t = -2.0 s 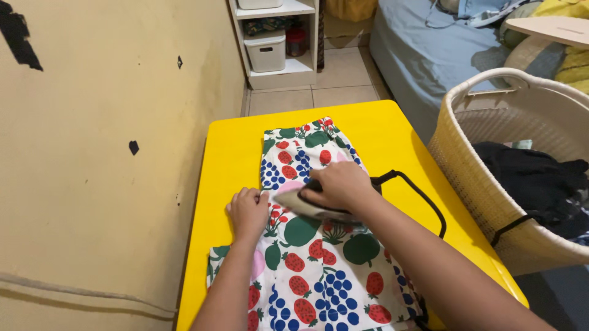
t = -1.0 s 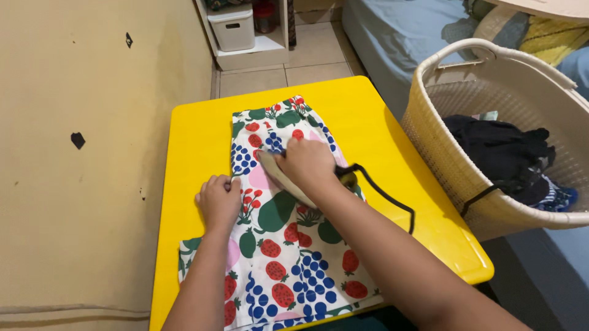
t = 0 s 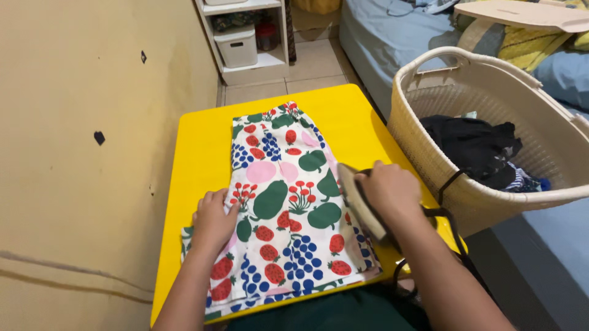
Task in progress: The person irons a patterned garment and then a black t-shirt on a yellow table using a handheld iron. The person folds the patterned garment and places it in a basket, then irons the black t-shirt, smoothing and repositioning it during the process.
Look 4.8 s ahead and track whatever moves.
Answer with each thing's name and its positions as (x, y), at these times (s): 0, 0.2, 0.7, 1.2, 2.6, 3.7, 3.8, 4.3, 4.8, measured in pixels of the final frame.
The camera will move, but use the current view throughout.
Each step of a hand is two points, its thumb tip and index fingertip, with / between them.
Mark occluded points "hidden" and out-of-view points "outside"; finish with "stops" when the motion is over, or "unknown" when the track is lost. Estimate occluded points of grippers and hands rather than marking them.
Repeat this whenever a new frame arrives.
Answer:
black and silver clothes iron: (375, 206) (393, 207) (404, 206) (404, 206) (404, 206) (404, 206) (405, 202) (385, 197) (296, 240)
fruit-patterned white shorts: (281, 207) (282, 206) (277, 201) (274, 202) (282, 194) (300, 195) (300, 195) (300, 195) (284, 191)
left hand: (238, 204)/(226, 191) (230, 220)/(219, 205) (208, 247)/(175, 236) (221, 233)/(208, 204) (268, 246)/(258, 216) (380, 218)/(383, 204) (389, 217)/(394, 195) (327, 248)/(337, 236) (243, 231)/(235, 236)
right hand: (356, 176)/(379, 177) (375, 177)/(398, 180) (346, 191)/(352, 176) (309, 236)/(307, 222) (271, 238)/(261, 212) (391, 207)/(392, 197) (397, 209)/(400, 191) (386, 189)/(397, 172) (281, 228)/(288, 214)

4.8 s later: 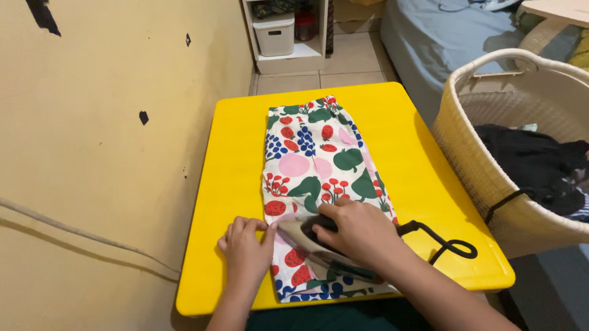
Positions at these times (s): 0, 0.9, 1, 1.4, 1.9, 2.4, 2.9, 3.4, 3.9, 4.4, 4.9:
black and silver clothes iron: (326, 243) (324, 221) (323, 224) (328, 226) (334, 250) (325, 228) (365, 234) (337, 192) (326, 173) (322, 172) (341, 187)
left hand: (273, 227)/(264, 231) (270, 222)/(264, 227) (269, 225)/(263, 228) (266, 225)/(262, 227) (267, 224)/(262, 226) (267, 223)/(263, 225) (267, 225)/(262, 224) (273, 180)/(263, 176) stops
right hand: (315, 230)/(323, 216) (307, 207)/(330, 197) (312, 216)/(332, 206) (309, 216)/(336, 211) (324, 249)/(339, 232) (311, 221)/(334, 213) (346, 217)/(372, 215) (318, 179)/(342, 175) (308, 158)/(331, 155) (301, 156)/(324, 153) (323, 166)/(345, 166)

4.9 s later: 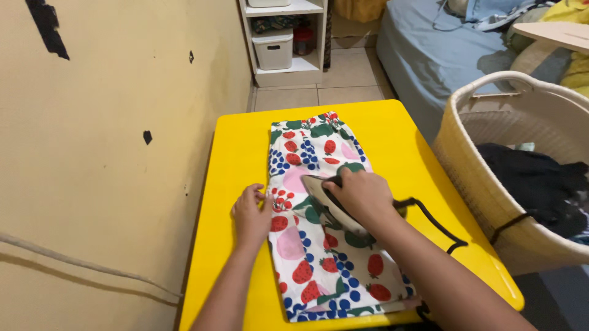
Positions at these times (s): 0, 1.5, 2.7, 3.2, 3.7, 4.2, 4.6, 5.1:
black and silver clothes iron: (342, 204) (447, 236) stops
fruit-patterned white shorts: (320, 219) (325, 207) (303, 195) (308, 189) (311, 189) (311, 192) (316, 196) (312, 156)
left hand: (271, 197)/(261, 188) (272, 268)/(302, 251) (254, 181)/(254, 190) (255, 196)/(248, 204) (262, 233)/(251, 236) (264, 208)/(250, 207) (273, 204)/(255, 183) (279, 161)/(299, 150)
right hand: (326, 184)/(347, 184) (405, 257)/(382, 245) (348, 181)/(361, 177) (364, 184)/(373, 186) (374, 208)/(383, 212) (356, 194)/(371, 181) (346, 192)/(345, 193) (293, 203)/(281, 168)

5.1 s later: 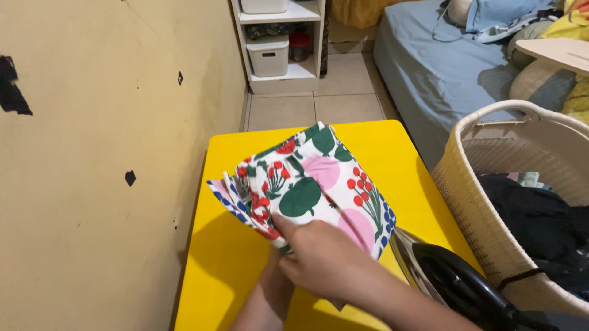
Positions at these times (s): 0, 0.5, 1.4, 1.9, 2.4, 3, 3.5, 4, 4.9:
fruit-patterned white shorts: (311, 195) (287, 246) (419, 228) (515, 222) (515, 212) (542, 195) (538, 191) stops
black t-shirt: (537, 224) (537, 224) (537, 224) (537, 224) (537, 224) (537, 224) (520, 241) (539, 210) (332, 222)
left hand: (276, 195)/(297, 182) (217, 242)/(247, 235) (385, 200)/(382, 158) (504, 168)/(497, 154) (494, 160)/(503, 146) (507, 129)/(521, 118) (507, 209)/(512, 194) (511, 227)/(538, 200) (295, 204)/(320, 193)
right hand: (289, 261)/(277, 216) (340, 219)/(346, 208) (519, 237)/(510, 216) outside (568, 235)/(580, 235) outside (541, 255)/(567, 253) (529, 231)/(527, 219) (396, 269)/(404, 221)

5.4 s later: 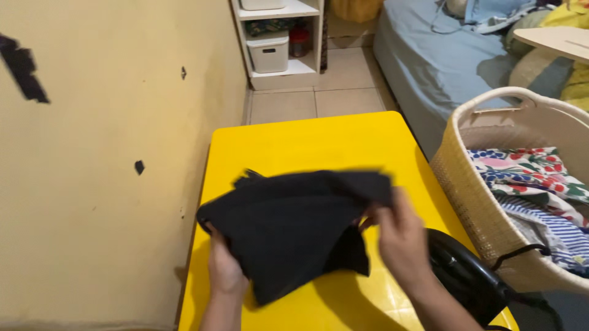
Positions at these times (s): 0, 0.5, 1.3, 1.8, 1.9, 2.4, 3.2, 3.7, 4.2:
black and silver clothes iron: (462, 274) (438, 256) (465, 249) (455, 243) stops
black t-shirt: (290, 228) (300, 233) (318, 235) (293, 254) (287, 265) (298, 311) outside outside (277, 274)
left hand: (216, 225)/(236, 207) (289, 247)/(285, 237) (243, 226)/(260, 218) (225, 243)/(214, 243) (258, 246)/(247, 236) (283, 272)/(291, 272) (247, 251)/(262, 257) (247, 200)/(258, 203) (230, 204)/(206, 191)
right hand: (379, 209)/(373, 197) (415, 251)/(419, 237) (404, 217)/(403, 196) (340, 244)/(343, 237) (332, 255)/(336, 250) (322, 287)/(319, 268) (261, 307)/(272, 265) (307, 232)/(309, 230) (359, 177)/(359, 164)

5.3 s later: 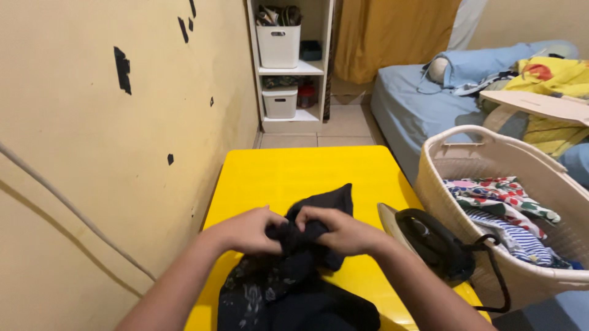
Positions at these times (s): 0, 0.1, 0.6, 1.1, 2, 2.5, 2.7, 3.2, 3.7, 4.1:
black t-shirt: (294, 271) (292, 259) (277, 155) (266, 182) (277, 214) (280, 216) (281, 213) (270, 158) (290, 172) (283, 194)
left hand: (276, 250)/(283, 238) (273, 221)/(284, 211) (210, 108)/(218, 92) (236, 210)/(242, 193) (236, 246)/(239, 266) (230, 273)/(202, 279) (237, 262)/(228, 259) (202, 133)/(201, 129) (209, 202)/(203, 191) (266, 259)/(261, 210)
right hand: (312, 240)/(303, 228) (314, 220)/(304, 204) (334, 90)/(329, 81) (302, 209)/(292, 202) (367, 225)/(366, 220) (357, 226)/(371, 225) (350, 227)/(359, 229) (364, 133)/(354, 133) (368, 174)/(377, 172) (356, 222)/(372, 215)

